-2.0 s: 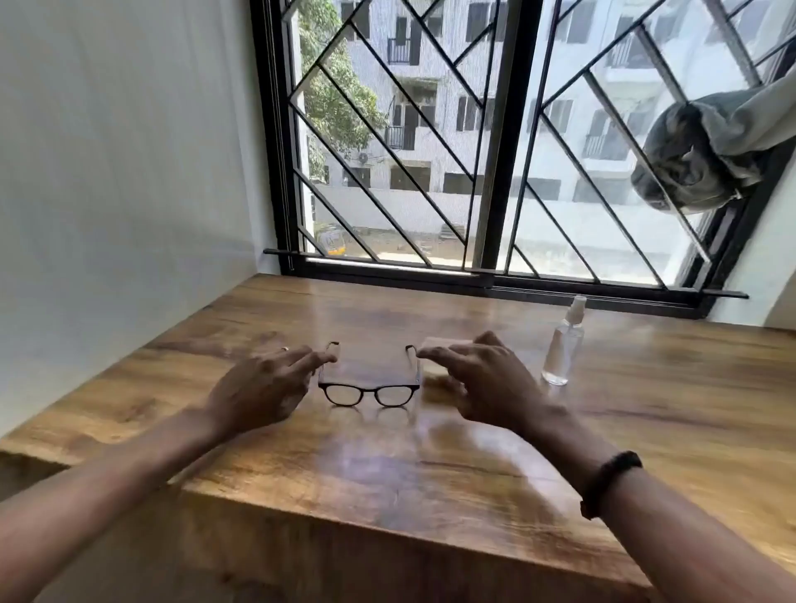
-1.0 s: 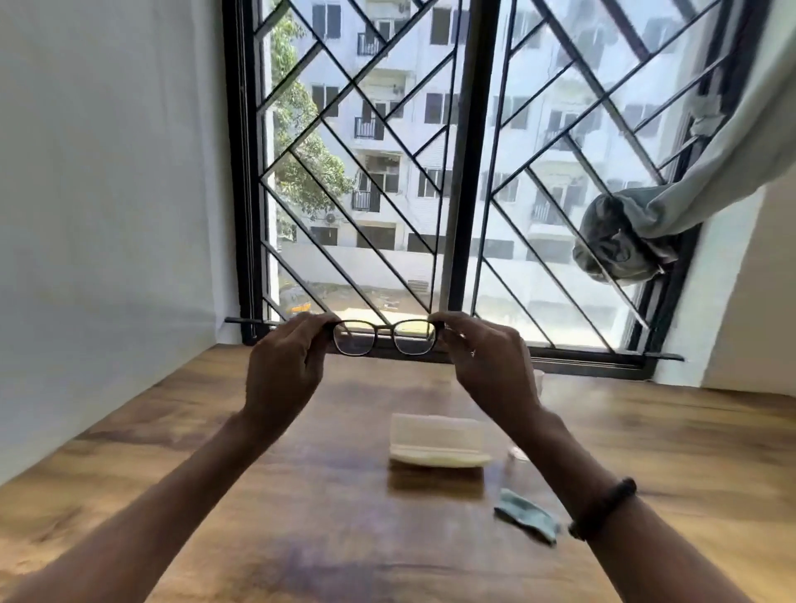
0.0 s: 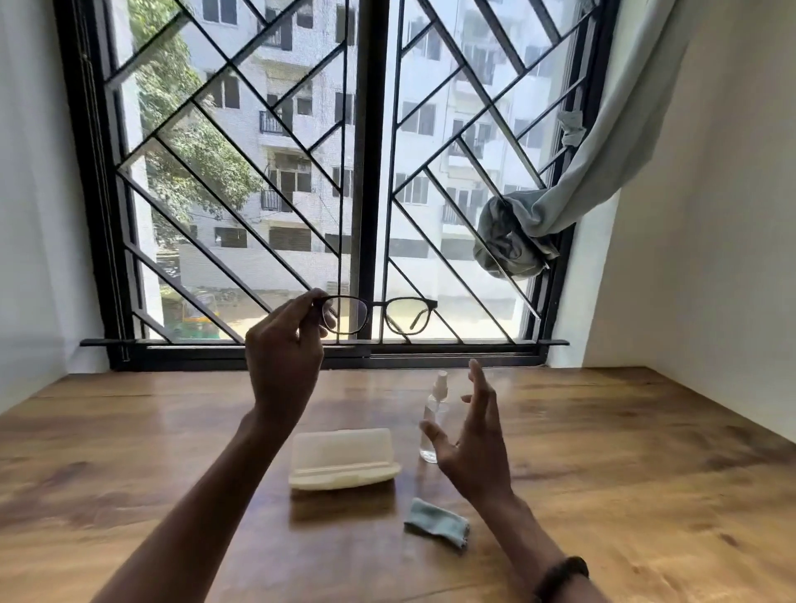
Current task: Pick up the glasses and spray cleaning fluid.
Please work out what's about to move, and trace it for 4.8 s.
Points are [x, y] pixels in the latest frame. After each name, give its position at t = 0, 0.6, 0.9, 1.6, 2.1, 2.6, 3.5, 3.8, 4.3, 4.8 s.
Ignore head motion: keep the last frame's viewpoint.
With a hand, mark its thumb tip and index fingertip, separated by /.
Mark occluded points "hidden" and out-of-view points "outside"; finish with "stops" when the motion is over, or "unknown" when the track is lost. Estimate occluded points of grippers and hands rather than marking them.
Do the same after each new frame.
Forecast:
black-framed glasses: [377, 310] [368, 325] [365, 333] [380, 351] [389, 359] [371, 349] [383, 364] [377, 362] [406, 328] [402, 358]
small clear spray bottle: [434, 418] [432, 412] [431, 409] [366, 434] [376, 428] [425, 406] [406, 381] [385, 367] [439, 352] [425, 401]
left hand: [316, 300]/[326, 296] [312, 316]/[317, 315] [303, 328]/[310, 325] [319, 344]/[324, 334] [330, 355]/[332, 339] [308, 347]/[317, 334] [330, 356]/[330, 344] [328, 356]/[329, 341] [346, 357]/[340, 365] [363, 372]/[367, 365]
right hand: [421, 424]/[476, 360] [410, 427]/[439, 367] [419, 423]/[439, 363] [345, 441]/[349, 392] [353, 431]/[364, 385] [400, 406]/[420, 361] [394, 384]/[406, 371] [388, 373]/[390, 355] [414, 339]/[418, 334] [403, 364]/[409, 362]

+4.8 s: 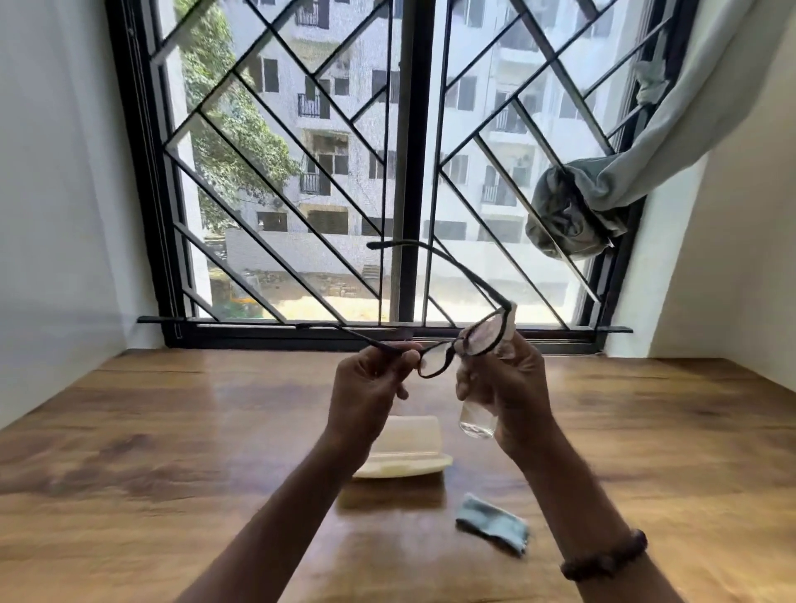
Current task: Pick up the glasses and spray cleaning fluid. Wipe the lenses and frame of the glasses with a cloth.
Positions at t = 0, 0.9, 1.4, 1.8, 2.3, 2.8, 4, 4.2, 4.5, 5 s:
black-framed glasses: [456, 343] [422, 330] [439, 332] [411, 315] [412, 317] [409, 316] [425, 329] [422, 330] stops
small clear spray bottle: [484, 392] [407, 393] [411, 391] [440, 375] [448, 370] [510, 384] [506, 408] stops
small blue-green cleaning cloth: [493, 523] [493, 523] [493, 523] [493, 523] [493, 523] [493, 523] [493, 523] [482, 534] [457, 497] [408, 409]
left hand: [413, 357]/[417, 349] [361, 336]/[360, 329] [378, 341]/[372, 337] [352, 328]/[345, 327] [351, 327]/[346, 325] [353, 322]/[343, 326] [368, 329]/[358, 329] [365, 328]/[355, 330] [362, 330]/[355, 332] [356, 334]/[353, 332]
right hand: [458, 350]/[465, 347] [380, 402]/[390, 350] [385, 395]/[395, 346] [414, 380]/[431, 332] [421, 374]/[439, 327] [494, 369]/[517, 349] [494, 501]/[452, 469] [495, 509]/[474, 502] [484, 479]/[476, 459] [455, 395]/[430, 380]

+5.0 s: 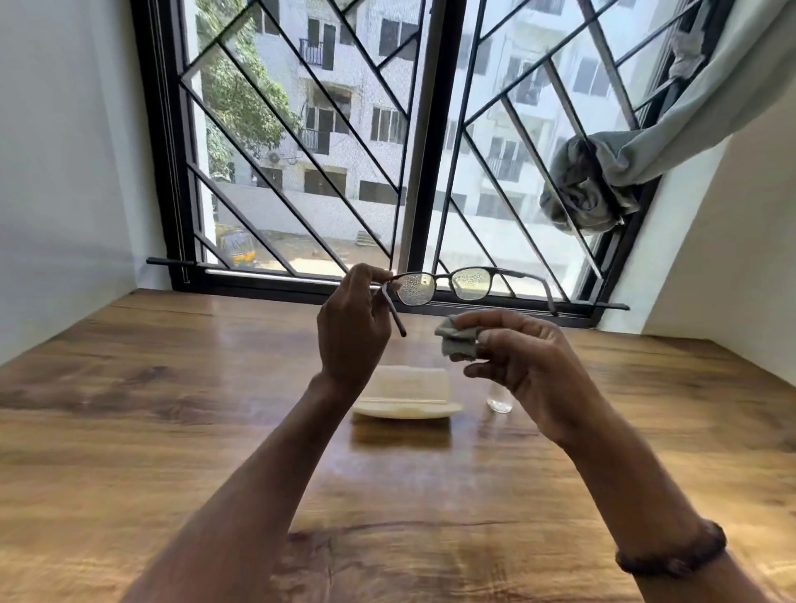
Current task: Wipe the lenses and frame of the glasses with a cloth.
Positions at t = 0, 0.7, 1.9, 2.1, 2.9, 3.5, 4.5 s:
black-framed glasses: [443, 281] [449, 283] [461, 291] [461, 288] [460, 288] [458, 286] [447, 288]
small blue-green cleaning cloth: [458, 338] [436, 288] [449, 296] [446, 291] [448, 293] [450, 306] [491, 283]
left hand: [383, 282]/[381, 280] [395, 282]/[398, 283] [412, 286]/[410, 294] [414, 284]/[409, 292] [412, 286]/[408, 291] [403, 283]/[399, 290] [391, 280]/[392, 282]
right hand: [479, 342]/[458, 327] [436, 292]/[437, 287] [435, 300]/[436, 296] [437, 299]/[438, 292] [439, 300]/[439, 296] [436, 312]/[434, 308] [489, 293]/[491, 288]

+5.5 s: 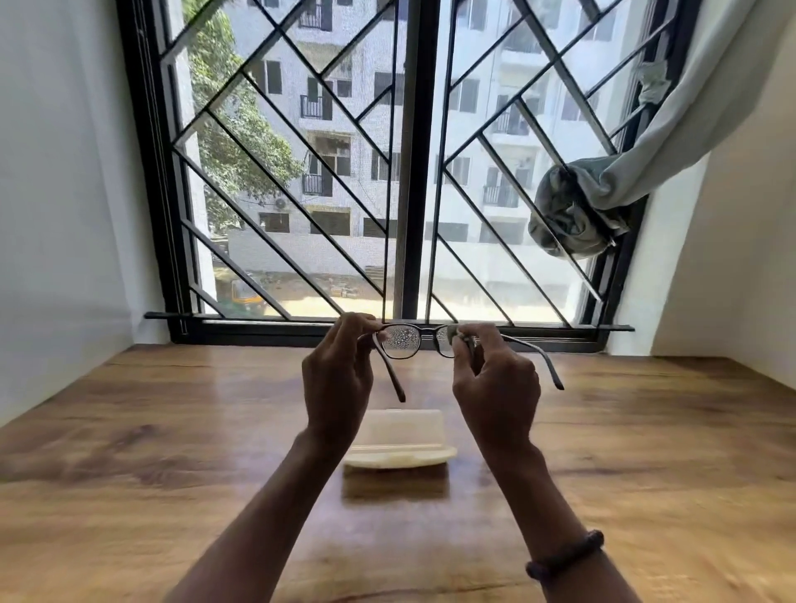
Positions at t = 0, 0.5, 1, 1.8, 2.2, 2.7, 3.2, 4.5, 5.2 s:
black-framed glasses: [428, 334] [417, 335] [430, 323] [416, 319] [398, 314] [387, 307] [410, 319] [395, 318] [398, 346]
small blue-green cleaning cloth: [463, 337] [445, 349] [403, 342] [435, 341] [463, 334] [447, 317] [434, 339] [432, 342] [455, 350]
left hand: [371, 327]/[374, 327] [359, 325]/[363, 326] [387, 333]/[378, 338] [419, 341]/[414, 341] [398, 338]/[392, 336] [381, 321]/[373, 324] [417, 344]/[413, 350] [417, 351]/[411, 354] [357, 321]/[371, 323]
right hand: [455, 339]/[459, 332] [439, 349]/[438, 338] [412, 352]/[411, 331] [433, 343]/[434, 333] [468, 324]/[461, 317] [446, 342]/[438, 320] [424, 345]/[427, 340] [422, 347]/[420, 349] [452, 356]/[442, 347]

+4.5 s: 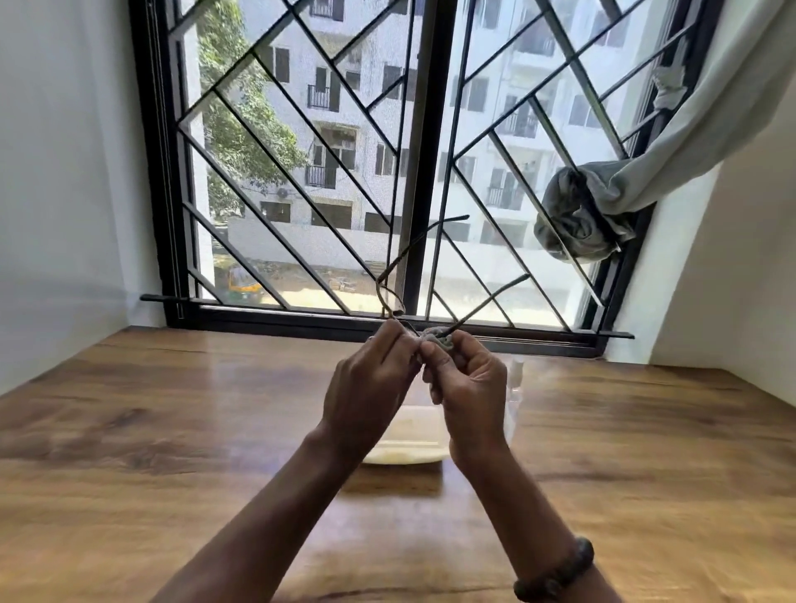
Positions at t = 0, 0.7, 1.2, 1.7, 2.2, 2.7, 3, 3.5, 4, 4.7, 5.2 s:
black-framed glasses: [399, 312] [400, 340] [366, 312] [421, 320] [422, 312] [396, 317] [392, 321] [405, 333] [411, 340] [408, 331] [436, 326]
small blue-green cleaning cloth: [435, 338] [460, 347] [447, 333] [434, 332] [447, 335] [490, 325] [506, 312] [419, 339] [426, 343] [463, 334] [460, 324]
left hand: [420, 346]/[413, 350] [360, 313]/[374, 316] [330, 289]/[325, 285] [410, 333]/[410, 330] [410, 334]/[404, 339] [375, 320]/[378, 322] [370, 322]/[374, 323] [373, 308]/[367, 311] [389, 309]/[377, 324] [395, 322]/[402, 309] [370, 303]/[378, 296]
right hand: [425, 343]/[423, 345] [456, 354]/[446, 344] [440, 342]/[436, 339] [426, 350]/[423, 331] [441, 341]/[442, 330] [482, 326]/[482, 326] [508, 317]/[500, 314] [421, 350]/[422, 324] [432, 352]/[431, 342] [469, 337]/[461, 328] [461, 327]/[462, 309]

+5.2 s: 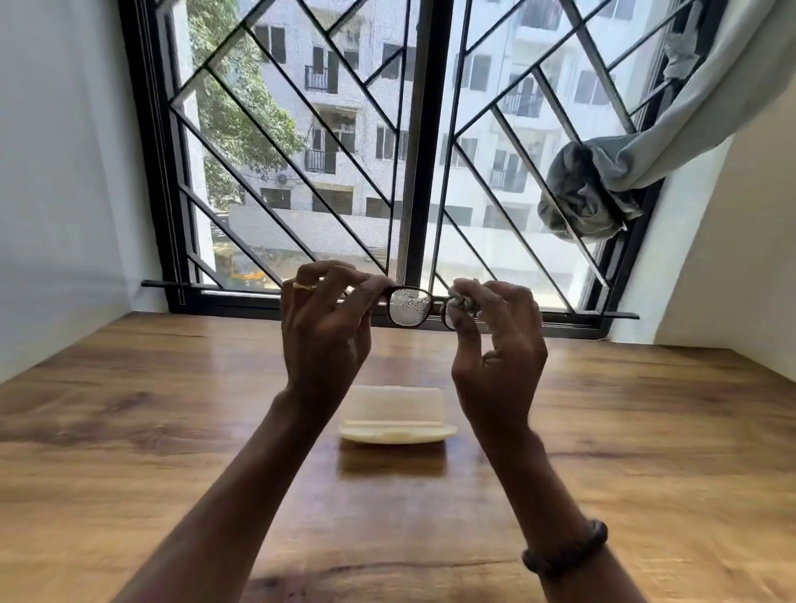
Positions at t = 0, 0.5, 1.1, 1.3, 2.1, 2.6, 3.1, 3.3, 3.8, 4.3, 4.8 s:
black-framed glasses: [438, 305] [435, 303] [429, 304] [430, 302] [427, 306] [437, 298] [427, 302] [428, 304] [430, 301] [420, 298] [438, 311]
small blue-green cleaning cloth: [461, 302] [436, 312] [420, 318] [415, 328] [424, 323] [424, 331] [424, 324] [410, 339] [466, 305] [440, 332] [455, 322]
left hand: [370, 282]/[378, 274] [379, 290]/[388, 284] [388, 297]/[396, 294] [379, 293]/[387, 288] [395, 301]/[406, 299] [384, 285]/[391, 284] [394, 300]/[403, 296] [372, 292]/[380, 284] [364, 284]/[370, 279] [356, 286]/[362, 275] [376, 293]/[384, 282]
right hand: [462, 305]/[464, 287] [450, 315]/[444, 300] [438, 322]/[423, 308] [437, 326]/[418, 314] [447, 321]/[432, 321] [450, 332]/[429, 333] [450, 325]/[430, 316] [436, 334]/[411, 332] [487, 311]/[474, 302] [459, 330]/[441, 328] [474, 321]/[461, 308]

